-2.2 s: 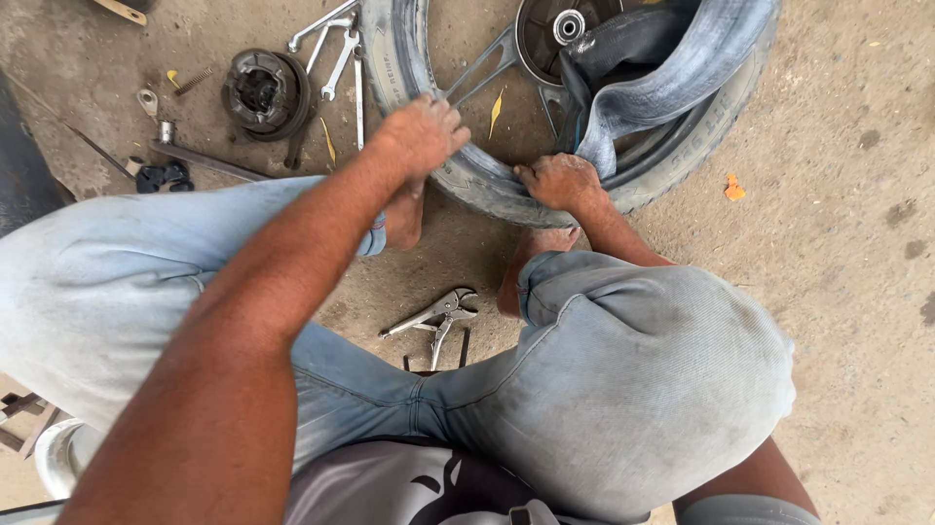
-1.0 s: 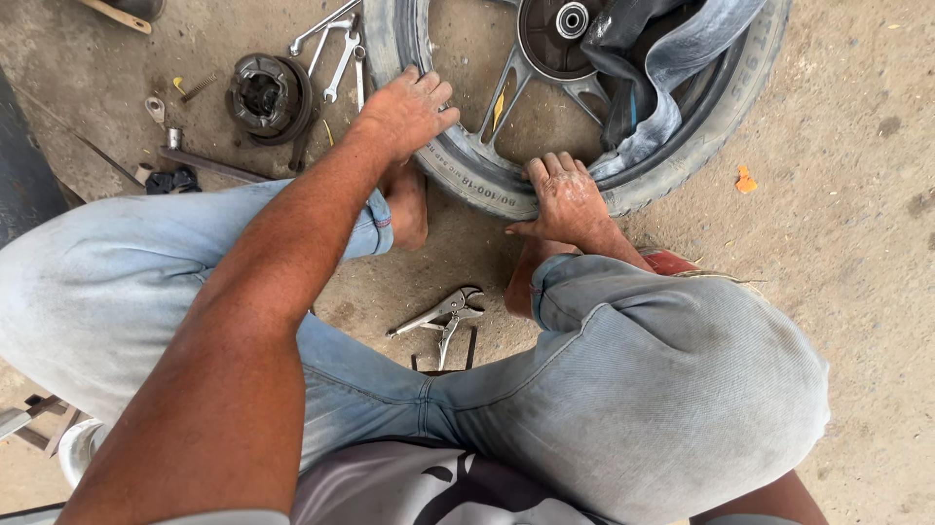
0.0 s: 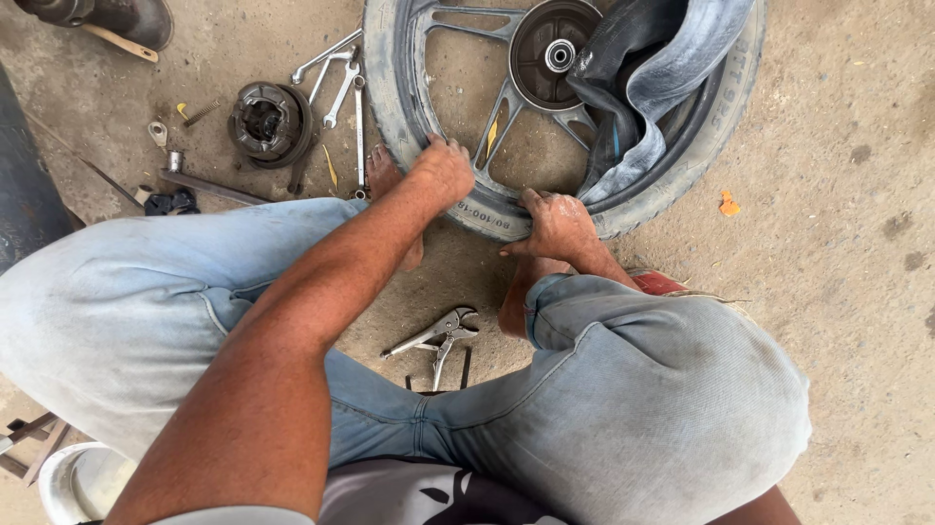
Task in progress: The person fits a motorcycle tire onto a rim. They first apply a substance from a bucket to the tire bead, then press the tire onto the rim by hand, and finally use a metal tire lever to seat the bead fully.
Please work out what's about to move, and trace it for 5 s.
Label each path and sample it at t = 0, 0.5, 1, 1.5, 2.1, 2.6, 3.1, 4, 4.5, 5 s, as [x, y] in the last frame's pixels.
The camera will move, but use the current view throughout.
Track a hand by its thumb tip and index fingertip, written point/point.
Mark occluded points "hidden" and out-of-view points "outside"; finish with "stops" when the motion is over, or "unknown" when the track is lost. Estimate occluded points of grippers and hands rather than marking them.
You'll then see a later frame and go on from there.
motorcycle wheel with grey tire: [561, 66] [560, 61] [558, 66] [557, 61] [549, 62] [549, 72] [549, 72] [550, 48] [547, 56] [550, 66]
grey-blue rubber inner tube: [650, 88] [650, 88] [650, 88] [650, 88] [630, 121] [674, 126] [658, 133] [678, 119] [677, 127] [683, 113]
left hand: [432, 208]/[451, 172] [477, 244]/[499, 197] [498, 239]/[511, 197] [468, 237]/[484, 188] [550, 95]/[531, 86] [563, 183]/[562, 157] [528, 199]/[519, 154] [504, 195]/[509, 166] [521, 185]/[526, 149] [541, 161]/[522, 134]
right hand: [505, 255]/[525, 201] [503, 254]/[528, 194] [522, 259]/[535, 198] [522, 199]/[538, 179] [655, 154]/[618, 164] [802, 77]/[764, 45] [819, 64]/[848, 59] [663, 124]/[668, 141] [668, 117]/[681, 115] [759, 82]/[781, 90]

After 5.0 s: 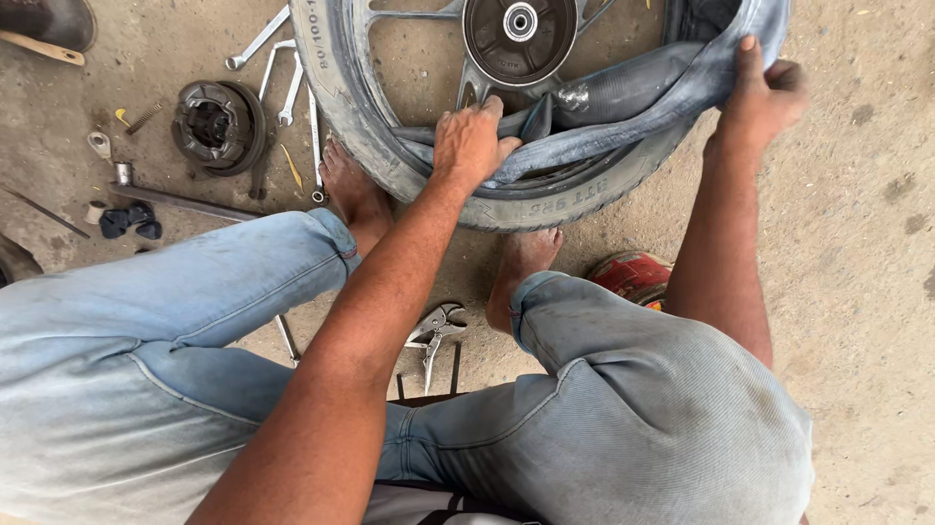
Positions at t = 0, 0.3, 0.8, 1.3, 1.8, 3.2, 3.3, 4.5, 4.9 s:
motorcycle wheel with grey tire: [520, 35] [520, 35] [520, 35] [517, 33] [518, 28] [516, 37] [516, 37] [511, 20] [504, 15]
grey-blue rubber inner tube: [665, 90] [690, 90] [680, 107] [677, 105] [681, 93] [675, 89] [683, 89] [672, 60] [668, 73]
left hand: [517, 143]/[494, 115] [508, 149]/[493, 126] [508, 174]/[495, 136] [496, 173]/[487, 147] [475, 232]/[475, 170] [442, 234]/[441, 155] [431, 240]/[442, 161] [469, 234]/[480, 175] [433, 226]/[459, 172]
right hand: [750, 40]/[774, 48] [599, 120]/[607, 72] [592, 150]/[588, 147] [517, 179]/[506, 115] [512, 167]/[515, 133] [482, 199]/[497, 171] [478, 215]/[501, 170] [486, 221]/[494, 168] [543, 197]/[535, 184]

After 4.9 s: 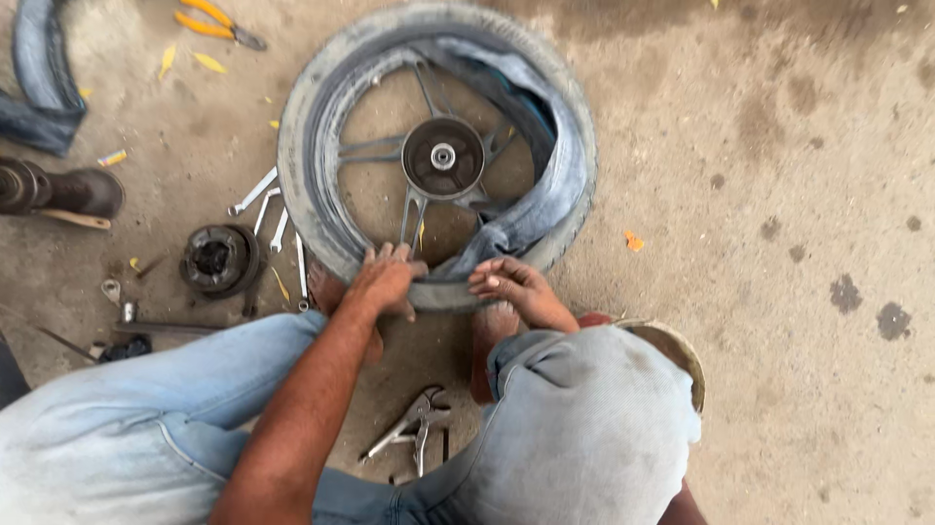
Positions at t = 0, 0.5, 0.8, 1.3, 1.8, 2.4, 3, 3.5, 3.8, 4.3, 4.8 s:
grey-blue rubber inner tube: [562, 175] [562, 175] [522, 235] [508, 187] [525, 202] [509, 189] [527, 195] [526, 203] [528, 210] [484, 196] [484, 196]
left hand: [407, 320]/[424, 272] [390, 249]/[393, 218] [446, 243]/[426, 237] [439, 234]/[435, 221] [460, 252]/[444, 239] [437, 283]/[423, 253] [440, 308]/[428, 273] [432, 314]/[422, 275] [433, 322]/[423, 270] [407, 316]/[414, 263] [365, 295]/[381, 270]
right hand: [493, 278]/[486, 270] [541, 250]/[527, 263] [547, 246]/[520, 260] [577, 144]/[556, 129] [571, 141]/[570, 156] [454, 264]/[454, 225] [462, 262]/[475, 237] [467, 264]/[476, 240] [463, 271]/[479, 259] [459, 272]/[473, 268] [445, 325]/[451, 276]

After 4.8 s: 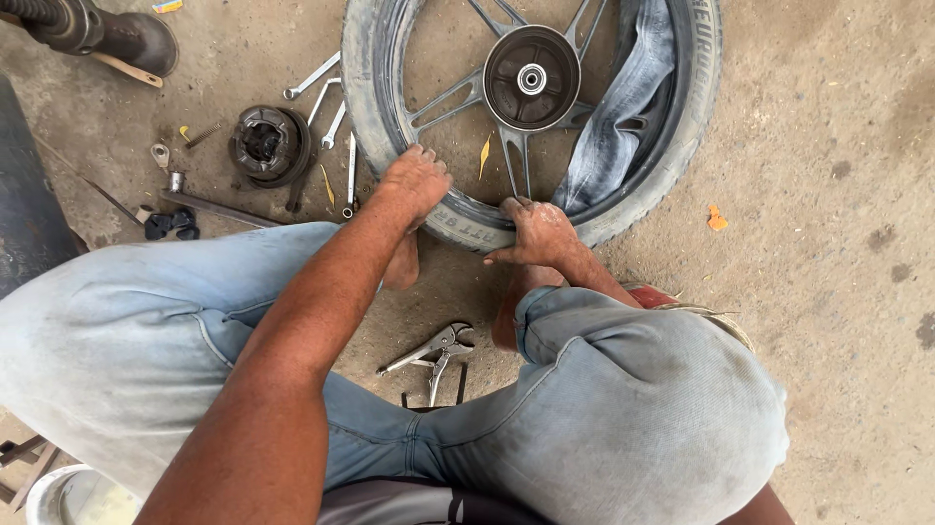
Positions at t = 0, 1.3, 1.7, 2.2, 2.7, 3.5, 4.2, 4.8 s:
grey-blue rubber inner tube: [614, 131] [614, 131] [614, 131] [614, 131] [614, 131] [601, 165] stops
left hand: [411, 214]/[432, 190] [458, 236]/[468, 207] [459, 265]/[475, 211] [429, 245]/[460, 204] [498, 144]/[471, 141] [503, 212]/[501, 185] [518, 259]/[499, 212] [516, 254]/[500, 220]
right hand: [489, 264]/[506, 213] [486, 268]/[504, 214] [486, 273]/[503, 212] [543, 210]/[551, 199] [564, 189]/[569, 187] [519, 222]/[527, 184] [522, 198]/[531, 163] [521, 208]/[532, 182]

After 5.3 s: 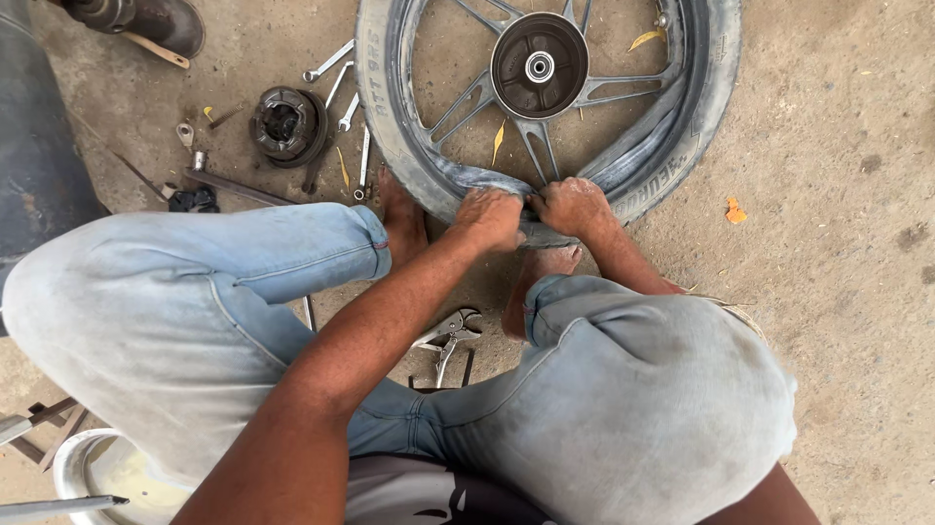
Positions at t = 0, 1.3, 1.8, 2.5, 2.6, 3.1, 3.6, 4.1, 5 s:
motorcycle wheel with grey tire: [539, 70] [541, 83] [543, 86] [541, 84] [540, 85] [535, 83] [535, 83] [537, 85] [539, 95]
left hand: [517, 238]/[509, 214] [451, 241]/[479, 182] [451, 232]/[476, 198] [488, 259]/[501, 206] [489, 260]/[503, 209] [429, 227]/[457, 183] [473, 251]/[492, 183] [477, 259]/[489, 201] [481, 254]/[499, 210]
right hand: [527, 198]/[548, 205] [496, 250]/[514, 193] [496, 260]/[514, 220] [530, 264]/[530, 205] [529, 265]/[530, 210] [504, 218]/[526, 183] [519, 262]/[532, 187] [527, 267]/[534, 205] [514, 269]/[537, 213]

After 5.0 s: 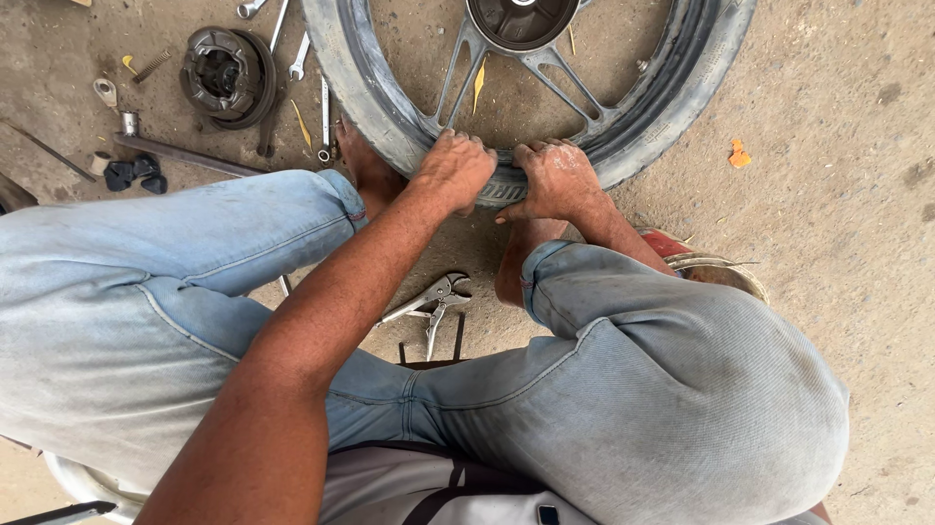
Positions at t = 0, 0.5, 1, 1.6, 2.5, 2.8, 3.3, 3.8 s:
motorcycle wheel with grey tire: [523, 20] [523, 38] [529, 36] [527, 28] [525, 30] [527, 24] [527, 52] [531, 50]
left hand: [465, 211]/[482, 160] [505, 211]/[517, 156] [537, 211]/[539, 166] [528, 204]/[518, 154] [540, 166]/[531, 130] [433, 188]/[448, 122] [439, 205]/[468, 139] [441, 212]/[461, 155]
right hand: [501, 226]/[524, 163] [564, 204]/[577, 140] [563, 228]/[562, 155] [556, 160]/[563, 150] [558, 125]/[573, 135] [602, 59]/[616, 65] [487, 212]/[503, 151] [489, 212]/[505, 163]

